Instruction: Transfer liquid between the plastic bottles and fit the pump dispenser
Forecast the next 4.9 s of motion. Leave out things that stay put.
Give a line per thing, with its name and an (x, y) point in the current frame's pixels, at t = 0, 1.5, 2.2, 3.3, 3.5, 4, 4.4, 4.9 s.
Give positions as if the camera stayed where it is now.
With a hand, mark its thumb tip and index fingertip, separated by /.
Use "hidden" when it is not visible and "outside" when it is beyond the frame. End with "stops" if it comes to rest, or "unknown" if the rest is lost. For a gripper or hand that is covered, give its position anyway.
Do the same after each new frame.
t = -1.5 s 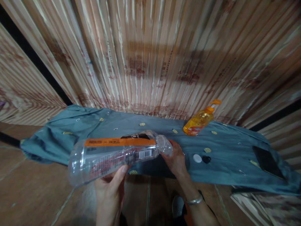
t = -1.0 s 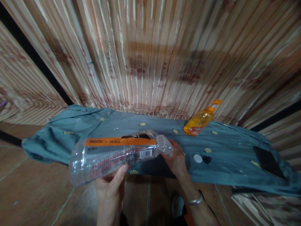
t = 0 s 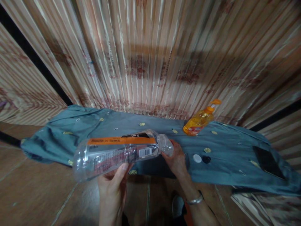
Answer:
left hand: (127, 160)/(123, 159) (128, 157)/(125, 157) (136, 159)/(129, 160) stops

